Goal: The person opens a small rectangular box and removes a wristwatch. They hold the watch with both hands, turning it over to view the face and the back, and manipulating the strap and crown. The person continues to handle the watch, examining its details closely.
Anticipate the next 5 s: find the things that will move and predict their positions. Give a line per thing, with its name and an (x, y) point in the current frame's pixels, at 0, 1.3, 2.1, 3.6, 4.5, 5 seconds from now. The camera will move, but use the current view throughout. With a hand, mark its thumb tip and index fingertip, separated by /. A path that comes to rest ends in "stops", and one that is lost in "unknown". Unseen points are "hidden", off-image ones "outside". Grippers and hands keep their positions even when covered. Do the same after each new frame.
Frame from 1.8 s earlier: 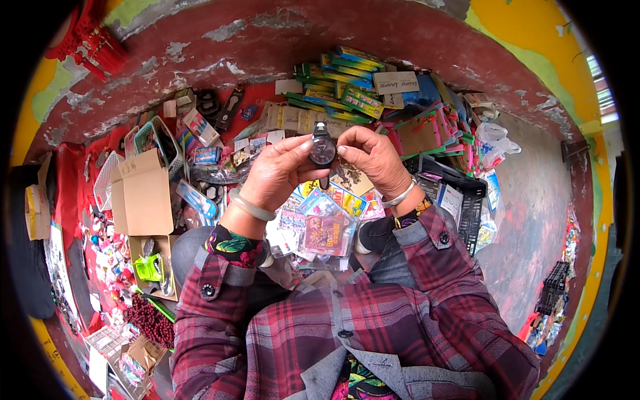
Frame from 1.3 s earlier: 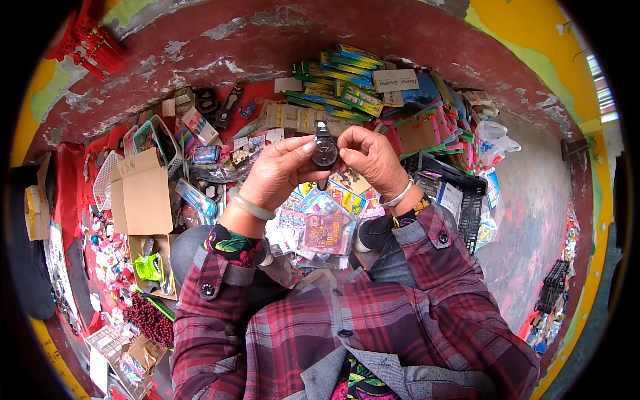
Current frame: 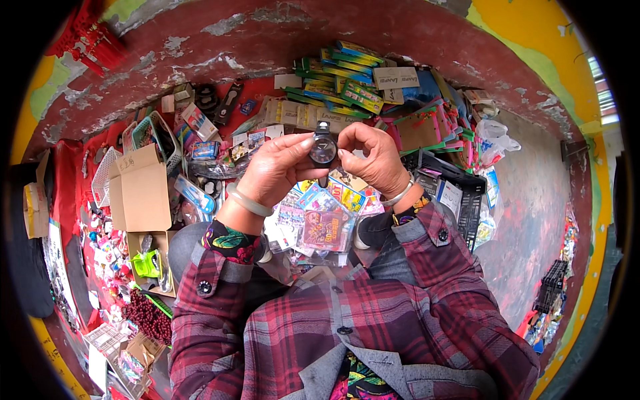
black wristwatch: (323, 151) (315, 136) (316, 136) (328, 151) (321, 139) (319, 137)
left hand: (305, 140)/(323, 137) (289, 128)/(313, 123) (291, 130)/(312, 123) (309, 139)/(329, 136) (297, 130)/(320, 126) (294, 129)/(316, 126)
right hand: (338, 156)/(341, 147) (363, 117)/(353, 138) (360, 120)/(351, 137) (350, 144)/(334, 139) (353, 126)/(343, 130) (355, 124)/(344, 133)

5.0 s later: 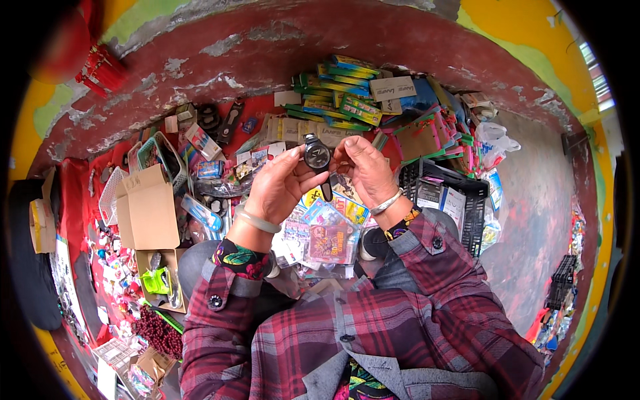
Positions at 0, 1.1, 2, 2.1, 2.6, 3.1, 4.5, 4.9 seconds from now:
black wristwatch: (317, 156) (327, 166) (325, 164) (327, 164) (323, 160) (330, 168) (330, 166) (324, 161)
left hand: (293, 150)/(313, 145) (307, 159)/(326, 152) (307, 158)/(326, 152) (308, 158)/(326, 152) (305, 156)/(323, 150) (311, 160)/(328, 155) (311, 159)/(327, 155) (307, 155)/(325, 152)
right hand: (351, 141)/(342, 150) (341, 158)/(347, 162) (339, 156)/(344, 158) (340, 155)/(345, 160) (338, 153)/(344, 159) (340, 157)/(346, 168) (340, 155)/(347, 165) (338, 153)/(343, 156)

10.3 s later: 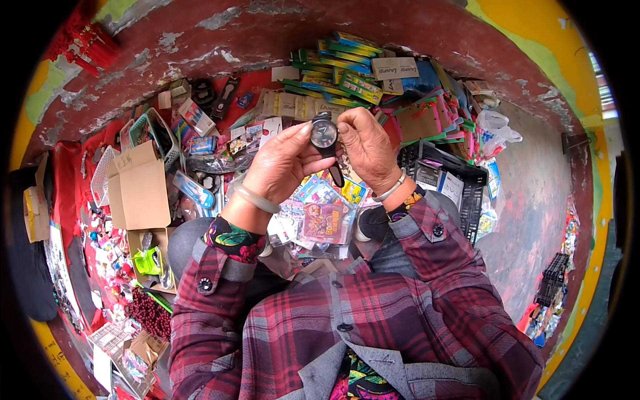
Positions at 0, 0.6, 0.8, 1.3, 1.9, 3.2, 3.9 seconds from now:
black wristwatch: (323, 134) (327, 136) (321, 133) (331, 139) (340, 142) (330, 142) (324, 140)
left hand: (304, 127)/(323, 125) (308, 130)/(326, 128) (303, 128)/(322, 126) (312, 133)/(330, 129) (323, 132)/(339, 132) (318, 136)/(328, 129) (307, 130)/(322, 131)
right hand: (341, 122)/(345, 125) (340, 124)/(343, 138) (338, 124)/(344, 127) (343, 125)/(349, 135) (353, 128)/(356, 146) (348, 138)/(348, 138) (345, 145)/(344, 136)

